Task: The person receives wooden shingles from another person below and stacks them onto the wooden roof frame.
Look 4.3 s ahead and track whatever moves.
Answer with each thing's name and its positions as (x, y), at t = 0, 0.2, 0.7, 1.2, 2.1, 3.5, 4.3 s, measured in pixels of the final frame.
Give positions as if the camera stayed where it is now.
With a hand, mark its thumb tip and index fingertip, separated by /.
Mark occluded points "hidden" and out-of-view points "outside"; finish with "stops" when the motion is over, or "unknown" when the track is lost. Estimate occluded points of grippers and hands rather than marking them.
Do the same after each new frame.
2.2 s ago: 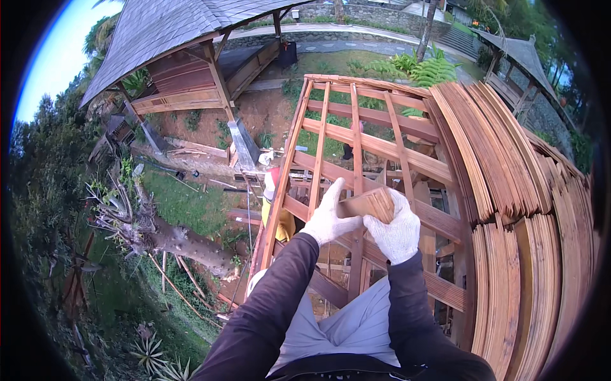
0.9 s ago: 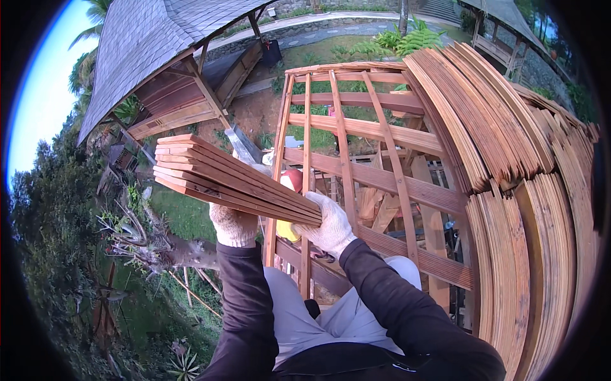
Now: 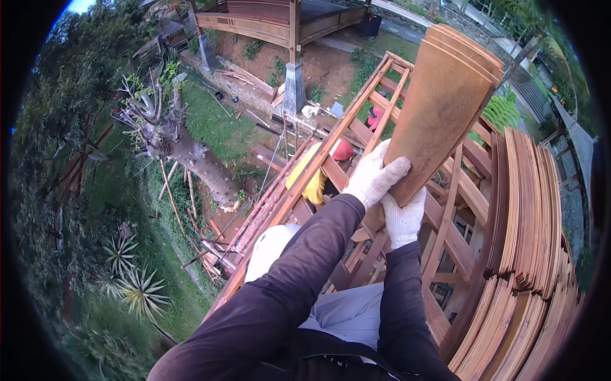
bundle of wooden shingles: (430, 129) (426, 128) (428, 130) (432, 131) (419, 119) (504, 255) hidden
bundle of wooden shingles: hidden hidden hidden hidden hidden (412, 181) (384, 169)
left hand: (403, 160)/(396, 142) (406, 159)/(398, 141) (408, 159)/(400, 140) (408, 158)/(399, 140) (400, 150)/(392, 139) (394, 184)/(394, 185) (362, 174)/(354, 181)
right hand: (379, 191)/(408, 173) (379, 189)/(409, 171) (379, 198)/(409, 179) (380, 198)/(401, 183) (376, 194)/(396, 178) (477, 261)/(478, 248) unknown

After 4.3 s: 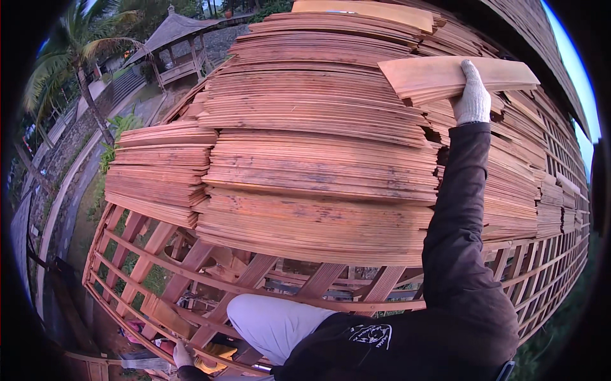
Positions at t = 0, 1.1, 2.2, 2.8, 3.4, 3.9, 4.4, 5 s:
bundle of wooden shingles: (167, 319) (166, 318) (164, 326) (163, 333) (171, 328) (172, 324) (197, 331) (189, 348)
left hand: (176, 338)/(185, 341) (177, 366)/(181, 366) (194, 315)/(194, 314) (156, 328)/(160, 321) (164, 321)/(170, 313) (177, 334)/(188, 318) (181, 332)/(189, 311) (158, 349)/(163, 323)
right hand: (469, 61)/(465, 65) (458, 87)/(466, 83) (151, 111)/(136, 95) (157, 311)/(132, 290) (170, 310)/(159, 299) (166, 326)/(153, 311) (208, 346)/(184, 333) (238, 365)/(215, 337)

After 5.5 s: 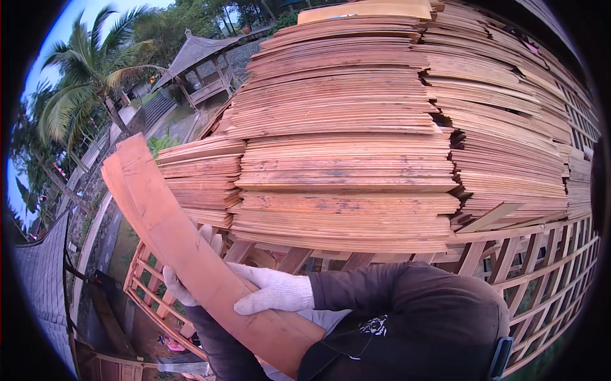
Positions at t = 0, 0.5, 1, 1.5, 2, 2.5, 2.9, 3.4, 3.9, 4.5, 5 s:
bundle of wooden shingles: (199, 262) (390, 41) (462, 54) hidden hidden hidden hidden hidden hidden hidden hidden
left hand: (164, 266)/(176, 228) (161, 276)/(164, 269) (142, 361)/(149, 365) (159, 338)/(159, 336) (198, 322)/(200, 318) (222, 323)/(220, 326) (225, 311)/(224, 312) (241, 328)/(245, 333) (238, 319)/(240, 325) (229, 313)/(223, 316) (224, 306)/(219, 303)
right hand: (240, 308)/(220, 266) (392, 34)/(398, 28) (464, 42)/(472, 51) (446, 70)/(453, 68) (253, 75)/(244, 60) (221, 307)/(221, 301) (244, 302)/(243, 302) (233, 312)/(235, 305) (251, 327)/(246, 327) (245, 320)/(240, 320) (244, 317)/(239, 316)

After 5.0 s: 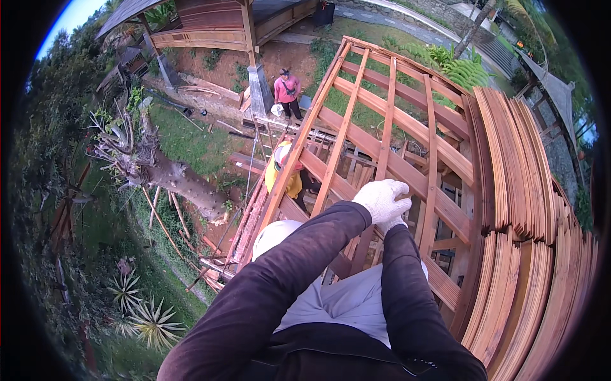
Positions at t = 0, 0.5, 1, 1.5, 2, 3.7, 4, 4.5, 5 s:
left hand: (407, 203)/(404, 190) (406, 205)/(403, 195) (407, 207)/(404, 196) (407, 208)/(403, 199) (405, 212)/(401, 199) (392, 206)/(384, 199) stops

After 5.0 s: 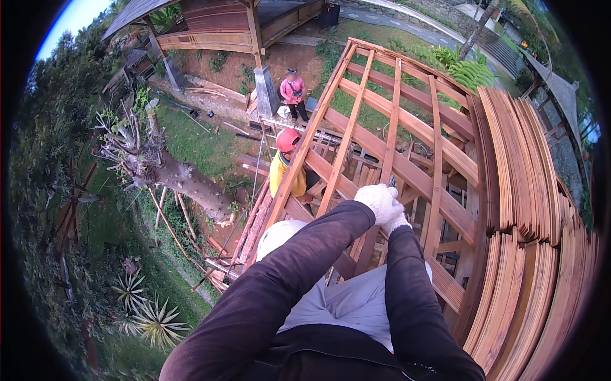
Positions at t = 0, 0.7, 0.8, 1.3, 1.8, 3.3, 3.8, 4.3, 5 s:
bundle of wooden shingles: hidden hidden hidden hidden hidden (375, 179) (383, 183) (382, 204) (375, 222)
left hand: (397, 205)/(389, 200) (396, 207)/(390, 199) (397, 204)/(391, 196) (322, 121)/(321, 118) (303, 115)/(307, 119) (372, 197)/(364, 171) (392, 215)/(392, 164) (372, 180)/(360, 182) (364, 206)/(377, 207)
right hand: (373, 205)/(372, 195) (372, 203)/(372, 195) (374, 201)/(374, 193) (392, 181)/(399, 179) (391, 182)/(398, 180) (387, 178)/(405, 173) (399, 184)/(420, 174) (404, 225)/(429, 210) (400, 216)/(411, 207)

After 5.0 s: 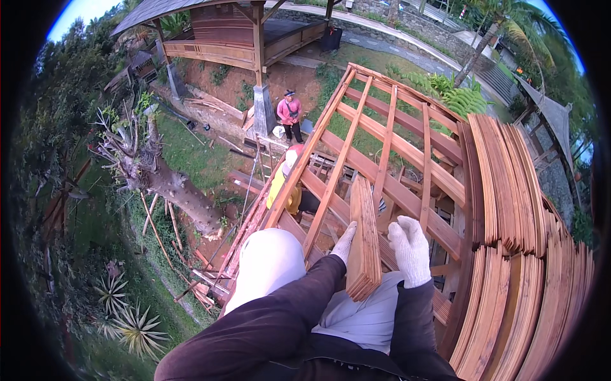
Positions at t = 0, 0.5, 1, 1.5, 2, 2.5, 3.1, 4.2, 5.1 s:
right hand: (388, 229)/(398, 222) (355, 225)/(370, 209) (357, 225)/(368, 210) (357, 225)/(369, 209) (357, 226)/(368, 209) (357, 224)/(366, 214) stops

